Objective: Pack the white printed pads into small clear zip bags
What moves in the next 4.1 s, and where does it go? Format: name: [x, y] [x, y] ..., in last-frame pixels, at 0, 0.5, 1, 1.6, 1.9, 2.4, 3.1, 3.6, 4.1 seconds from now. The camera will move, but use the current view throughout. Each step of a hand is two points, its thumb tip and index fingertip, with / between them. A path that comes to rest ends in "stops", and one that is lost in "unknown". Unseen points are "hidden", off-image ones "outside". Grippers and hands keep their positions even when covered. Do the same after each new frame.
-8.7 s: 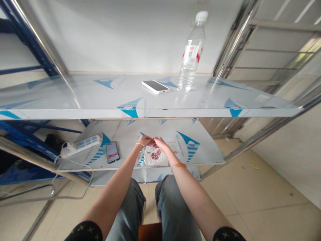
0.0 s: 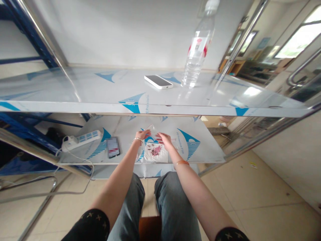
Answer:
small clear zip bag: [152, 134] [153, 136] [150, 137] [150, 138] [152, 142] stops
left hand: [151, 129]/[149, 132] [152, 132]/[150, 134] [147, 130]/[146, 131] [147, 132]/[147, 136] [153, 137]/[150, 141] [151, 139]/[151, 140] [148, 135]/[149, 136] [150, 136]/[149, 136] [151, 136]/[150, 137]
right hand: [159, 133]/[157, 133] [159, 133]/[158, 135] [155, 135]/[154, 138] [155, 138]/[155, 135] [153, 140]/[152, 139] [158, 138]/[158, 137] unknown

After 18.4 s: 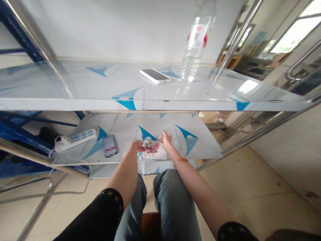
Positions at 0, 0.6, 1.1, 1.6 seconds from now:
left hand: [145, 143]/[147, 145] [152, 132]/[151, 137] [151, 129]/[151, 130] [152, 136]/[153, 136]

